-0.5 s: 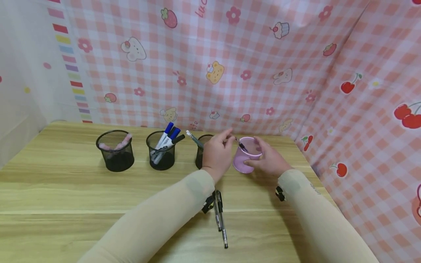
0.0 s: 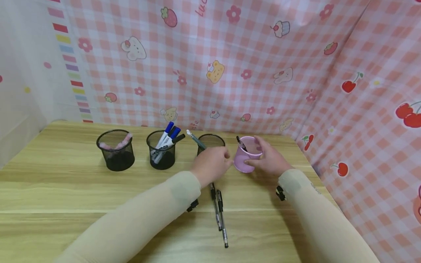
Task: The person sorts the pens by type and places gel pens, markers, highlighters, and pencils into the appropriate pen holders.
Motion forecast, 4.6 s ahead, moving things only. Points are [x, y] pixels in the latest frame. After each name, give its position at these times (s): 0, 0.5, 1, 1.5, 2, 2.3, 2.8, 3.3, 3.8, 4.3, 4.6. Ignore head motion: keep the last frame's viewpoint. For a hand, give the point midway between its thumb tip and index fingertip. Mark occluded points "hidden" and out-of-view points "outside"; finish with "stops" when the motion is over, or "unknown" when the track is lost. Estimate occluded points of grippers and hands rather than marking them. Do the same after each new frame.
black gel pen: [216, 207] [216, 207] [214, 206] [204, 203] [200, 201] [205, 190] [215, 173] [219, 156] [223, 146] [227, 139] [230, 139]
left hand: [230, 158] [214, 190] [210, 188] [208, 186] [209, 175] [214, 164] [218, 149] [215, 135] [213, 130] [214, 129] [218, 130]

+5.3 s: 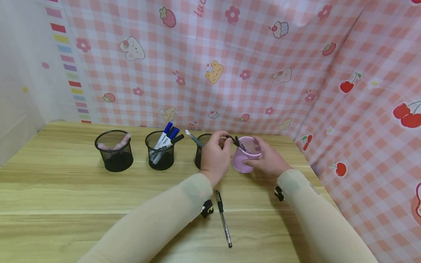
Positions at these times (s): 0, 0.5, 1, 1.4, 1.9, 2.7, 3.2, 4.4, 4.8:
black gel pen: [224, 218] [224, 218] [224, 218] [224, 218] [224, 218] [223, 219] [223, 219] [206, 209] [220, 193]
left hand: [228, 136] [234, 140] [235, 142] [239, 156] [223, 195] [219, 201] [219, 201] [219, 190] [229, 167]

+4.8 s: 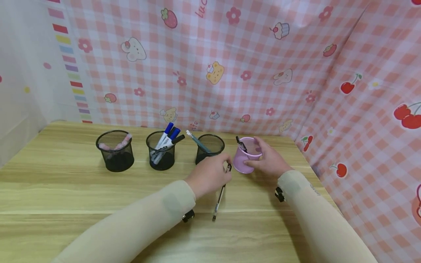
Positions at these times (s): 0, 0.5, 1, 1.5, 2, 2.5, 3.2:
black gel pen: [221, 194] [233, 164] [229, 140] [230, 139] [235, 142] [241, 147] hidden
left hand: [230, 168] [226, 142] [217, 129] [217, 129] [225, 133] [231, 139] unknown

